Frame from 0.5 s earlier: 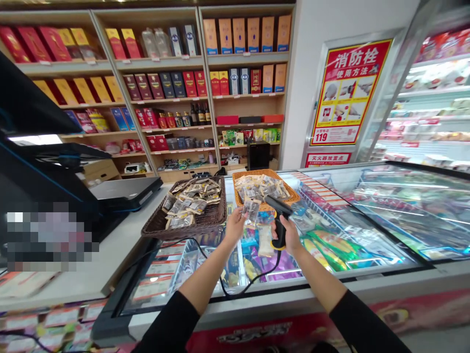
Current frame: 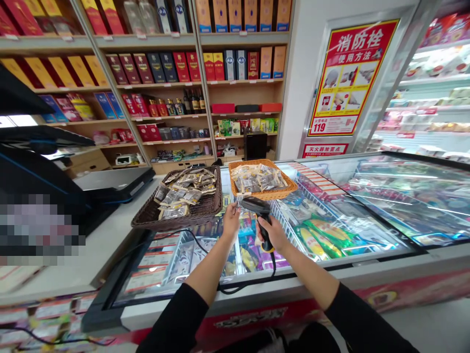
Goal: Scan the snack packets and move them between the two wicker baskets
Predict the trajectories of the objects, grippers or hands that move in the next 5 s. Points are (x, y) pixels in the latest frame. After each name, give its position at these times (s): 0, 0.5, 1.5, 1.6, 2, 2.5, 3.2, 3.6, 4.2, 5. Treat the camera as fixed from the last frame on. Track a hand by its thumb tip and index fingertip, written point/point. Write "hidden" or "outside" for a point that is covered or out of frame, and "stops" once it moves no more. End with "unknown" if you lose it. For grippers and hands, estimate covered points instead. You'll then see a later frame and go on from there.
black and yellow barcode scanner: (261, 216) (262, 216) (287, 203) (286, 204) (263, 210) (258, 214) (266, 207) (255, 216) (256, 215) (294, 199)
clear gold-edged snack packet: (239, 203) (239, 203) (256, 176) (254, 177) hidden hidden hidden hidden hidden hidden
clear gold-edged snack packet: hidden hidden hidden hidden hidden (167, 211) (246, 199) (236, 203) (235, 201) (259, 176)
left hand: (240, 207)/(239, 204) (239, 208)/(239, 205) (257, 181)/(258, 179) (257, 181)/(257, 178) (184, 207)/(186, 201) (180, 214)/(176, 209) (242, 205)/(244, 199) (234, 210)/(237, 205) (236, 209)/(238, 207) (265, 182)/(267, 173)
right hand: (259, 217)/(260, 221) (258, 218)/(259, 222) (288, 198)/(282, 206) (288, 199)/(282, 207) (262, 205)/(260, 213) (257, 211)/(254, 217) (264, 209)/(263, 213) (253, 217)/(255, 222) (253, 217)/(254, 221) (298, 194)/(289, 200)

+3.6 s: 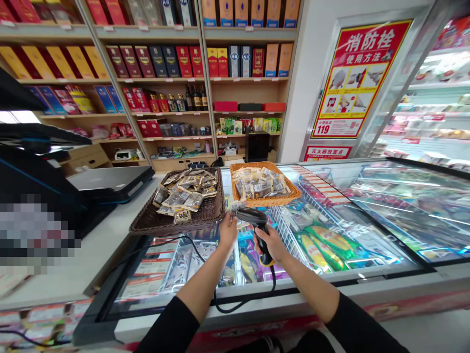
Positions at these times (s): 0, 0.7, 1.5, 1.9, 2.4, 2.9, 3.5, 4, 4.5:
black and yellow barcode scanner: (258, 227) (259, 225) (298, 209) (300, 211) (262, 219) (270, 216) (276, 223) (271, 225) (272, 225)
clear gold-edged snack packet: (237, 209) (237, 208) (262, 182) hidden hidden hidden hidden hidden hidden
clear gold-edged snack packet: hidden hidden hidden hidden (190, 204) (212, 189) (251, 216) (248, 214) (244, 213)
left hand: (236, 216)/(239, 212) (237, 215)/(240, 213) (268, 188)/(270, 178) (236, 182)/(237, 179) (196, 209)/(189, 204) (207, 190)/(206, 186) (245, 215)/(245, 212) unknown
right hand: (256, 228)/(257, 232) (256, 227)/(257, 231) (303, 204)/(294, 209) (303, 208)/(294, 212) (263, 214)/(258, 220) (271, 214)/(267, 221) (274, 218)/(272, 224) (270, 222)/(267, 228) (272, 220)/(269, 232)

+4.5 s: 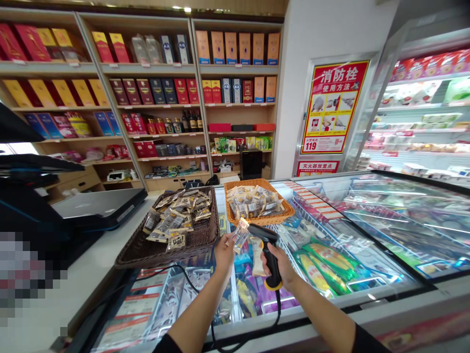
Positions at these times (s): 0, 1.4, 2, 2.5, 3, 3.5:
black and yellow barcode scanner: (268, 247) (288, 227) (296, 227) (273, 231) (265, 242) (274, 233)
clear gold-edged snack packet: (240, 234) (243, 204) (259, 193) hidden hidden hidden
clear gold-edged snack packet: hidden hidden hidden (172, 227) (179, 220) (238, 212)
left hand: (235, 236)/(237, 237) (240, 205)/(240, 201) (259, 193)/(259, 190) (183, 237)/(175, 230) (190, 226)/(184, 223) (238, 210)/(238, 206)
right hand: (268, 242)/(266, 255) (289, 224)/(284, 233) (299, 222)/(292, 233) (271, 230)/(268, 235) (265, 237)/(261, 244) (273, 234)/(270, 238)

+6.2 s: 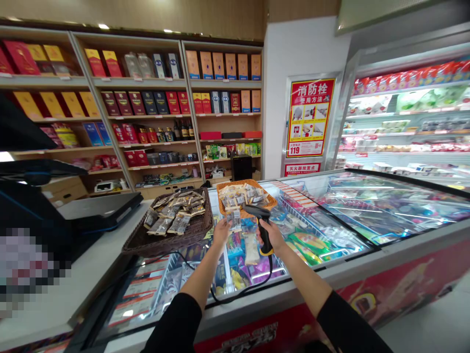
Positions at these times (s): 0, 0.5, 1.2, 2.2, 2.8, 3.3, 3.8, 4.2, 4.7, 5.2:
black and yellow barcode scanner: (262, 223) (261, 208) (233, 217) (236, 215) (234, 216) (249, 207) (257, 203) (255, 205) (259, 202) (264, 203)
clear gold-edged snack packet: (234, 221) (228, 197) hidden hidden hidden hidden hidden hidden hidden hidden
clear gold-edged snack packet: hidden hidden (181, 219) (212, 200) (212, 200) (220, 193) hidden hidden hidden hidden
left hand: (233, 221)/(234, 219) (225, 197)/(227, 195) (185, 227)/(179, 224) (212, 200)/(212, 198) (213, 199)/(213, 197) (220, 191)/(218, 189) unknown
right hand: (260, 219)/(259, 224) (262, 205)/(257, 207) (231, 216)/(231, 222) (233, 218)/(235, 224) (231, 220)/(232, 225) (247, 205)/(245, 208) (257, 200)/(255, 203) (256, 201)/(254, 205) (258, 202)/(255, 203) (262, 202)/(260, 203)

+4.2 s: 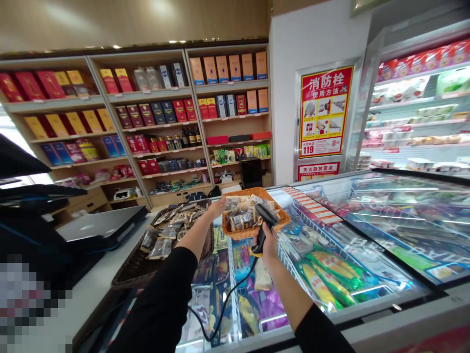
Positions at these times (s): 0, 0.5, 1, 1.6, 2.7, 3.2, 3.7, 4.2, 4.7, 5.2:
black and yellow barcode scanner: (263, 225) (268, 220) (273, 221) (272, 224) hidden (276, 224) (282, 221) (280, 221) stops
left hand: (230, 203)/(228, 201) (251, 232)/(250, 208) (251, 220)/(249, 209) (256, 223)/(262, 217) (265, 210)/(264, 204) (223, 208)/(223, 204) unknown

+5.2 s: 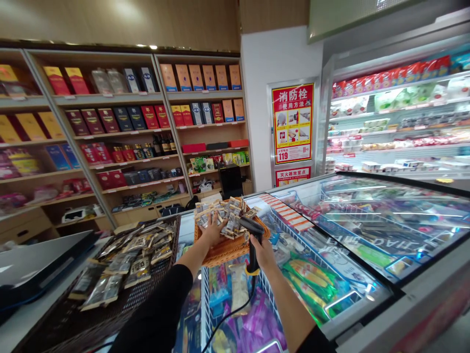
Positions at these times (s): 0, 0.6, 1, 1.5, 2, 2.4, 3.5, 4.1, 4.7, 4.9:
black and yellow barcode scanner: (253, 240) (236, 249) (220, 264) (218, 266) (218, 258) (211, 263) (231, 254) (212, 272) stops
clear gold-edged snack packet: hidden hidden (156, 245) (161, 251) (174, 230) (195, 230) (203, 233) hidden hidden hidden
clear gold-edged snack packet: hidden hidden hidden hidden hidden hidden hidden (148, 249) (157, 260) (158, 247)
left hand: (226, 240)/(227, 221) (158, 253)/(164, 247) (161, 264)/(163, 254) (152, 248)/(154, 248) (176, 237)/(165, 228) (187, 240)/(182, 238) (203, 239)/(203, 228) (153, 266)/(157, 257) (159, 260)/(158, 262) (159, 253)/(159, 251)
right hand: (251, 236)/(248, 240) (234, 247)/(230, 246) (217, 262)/(216, 262) (215, 265)/(215, 269) (213, 266)/(216, 270) (207, 273)/(212, 278) (230, 248)/(228, 253) (208, 270)/(207, 273) (211, 268)/(211, 272) (209, 268)/(211, 277)

